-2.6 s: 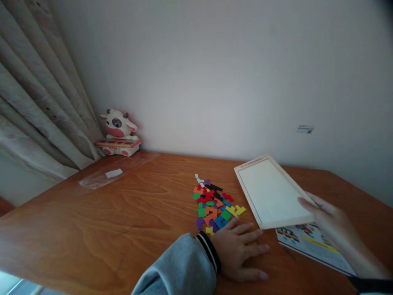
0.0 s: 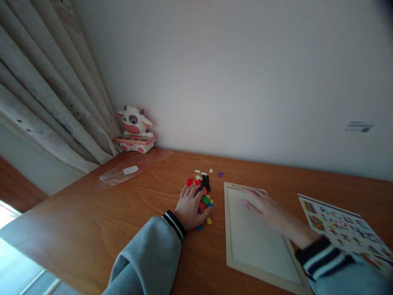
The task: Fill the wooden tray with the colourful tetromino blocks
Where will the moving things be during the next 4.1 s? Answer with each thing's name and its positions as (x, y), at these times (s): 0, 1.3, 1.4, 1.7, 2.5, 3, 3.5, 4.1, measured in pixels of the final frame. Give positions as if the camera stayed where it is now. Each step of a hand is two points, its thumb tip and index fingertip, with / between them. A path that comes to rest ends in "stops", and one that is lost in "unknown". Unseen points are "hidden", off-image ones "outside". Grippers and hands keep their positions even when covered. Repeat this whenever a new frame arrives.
wooden puzzle tray: (258, 234) (249, 213) (249, 213) (249, 213) (258, 226) (270, 224) (266, 220) (251, 220)
pile of colourful tetromino blocks: (200, 199) (197, 217) (195, 219) (193, 217) (203, 219) (215, 213) (212, 208) (212, 216)
left hand: (211, 208)/(207, 192) (203, 215)/(197, 186) (202, 212)/(197, 186) (199, 205)/(198, 192) (210, 229)/(208, 198) (211, 217)/(212, 200) (205, 205)/(207, 200) (204, 198)/(204, 194)
right hand: (245, 200)/(241, 192) (197, 190)/(193, 188) (196, 182)/(193, 183) (193, 174)/(192, 174) (229, 231)/(227, 207) (234, 227)/(225, 214) (228, 232)/(224, 217) (223, 237)/(219, 215)

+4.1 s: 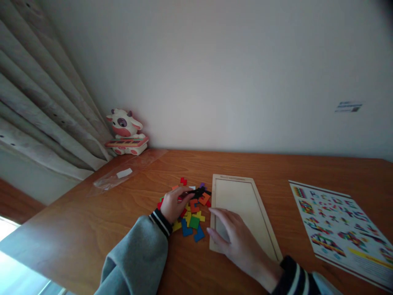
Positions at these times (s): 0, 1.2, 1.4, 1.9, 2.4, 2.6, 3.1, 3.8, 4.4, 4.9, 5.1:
black puzzle block: (196, 193) (236, 202) (235, 204) (236, 207) (234, 207) (233, 206) (232, 208) stops
left hand: (194, 195)/(194, 191) (202, 191)/(201, 191) (196, 188)/(192, 187) (201, 191)/(198, 185) (197, 199)/(201, 192) stops
right hand: (210, 231)/(208, 210) (238, 200)/(235, 205) (234, 203)/(236, 206) (238, 203)/(238, 210) (236, 205)/(235, 211) (234, 205)/(235, 212) (234, 206)/(234, 212) stops

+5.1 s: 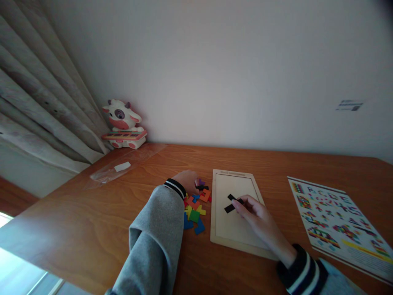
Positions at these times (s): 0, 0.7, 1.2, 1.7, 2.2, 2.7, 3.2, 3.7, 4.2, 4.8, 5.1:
black puzzle block: (233, 203) (233, 203) (242, 194) (248, 200) (247, 205) (256, 198) (254, 201) (257, 195) (239, 197) (238, 198) (236, 199)
black puzzle block: (203, 188) (202, 187) (218, 174) (233, 205) (229, 208) (231, 207) (231, 209) (234, 208) (229, 196) (231, 196) (228, 198)
left hand: (200, 193)/(196, 189) (199, 191)/(196, 187) (218, 180)/(219, 178) (243, 209)/(242, 207) (237, 209)/(241, 210) (242, 212)/(242, 209) (240, 211)/(243, 207) (243, 211)/(246, 208) (241, 202)/(241, 202) (243, 205)/(245, 201) (243, 205)/(241, 202)
right hand: (234, 202)/(234, 207) (234, 201)/(233, 206) (243, 193)/(241, 198) (252, 201)/(247, 198) (247, 206)/(242, 203) (256, 198)/(252, 198) (259, 196)/(251, 202) (261, 194)/(256, 199) (248, 202)/(242, 198) (243, 209)/(237, 203) (243, 212)/(240, 202)

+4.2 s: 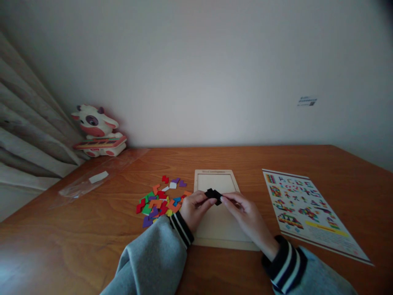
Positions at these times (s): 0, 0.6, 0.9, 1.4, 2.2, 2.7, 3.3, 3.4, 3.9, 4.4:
black puzzle block: (215, 196) (214, 197) (212, 198) (216, 206) (220, 211) (221, 207) (221, 212) stops
black puzzle block: (209, 195) (212, 195) (210, 197) (213, 207) (217, 212) (219, 208) (219, 211) stops
left hand: (216, 200)/(218, 201) (218, 203)/(221, 198) (218, 203)/(218, 200) (220, 212)/(221, 209) (224, 218)/(227, 214) (225, 217)/(224, 211) (226, 219)/(225, 215) (225, 216)/(225, 214) stops
right hand: (222, 200)/(219, 196) (219, 207)/(214, 202) (218, 210)/(216, 200) (221, 215)/(211, 200) (220, 218)/(214, 208) (221, 220)/(217, 197) (221, 225)/(216, 199) stops

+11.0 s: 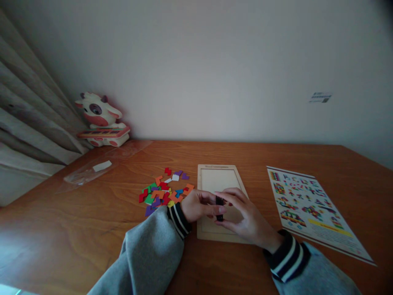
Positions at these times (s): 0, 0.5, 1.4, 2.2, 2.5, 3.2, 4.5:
black puzzle block: (221, 208) (223, 208) (224, 203) (222, 207) (222, 208) (226, 202) (224, 206)
black puzzle block: (217, 207) (220, 207) (221, 202) (218, 206) (218, 206) (214, 196) (214, 201)
left hand: (228, 212)/(226, 207) (230, 214)/(229, 211) (225, 206)/(221, 200) (227, 211)/(227, 206) (228, 212)/(226, 208) (221, 197)/(219, 195) (220, 202)/(220, 200)
right hand: (218, 222)/(216, 194) (220, 220)/(218, 194) (220, 214)/(219, 190) (220, 217)/(216, 193) (219, 218)/(216, 194) (220, 212)/(221, 184) (228, 217)/(224, 193)

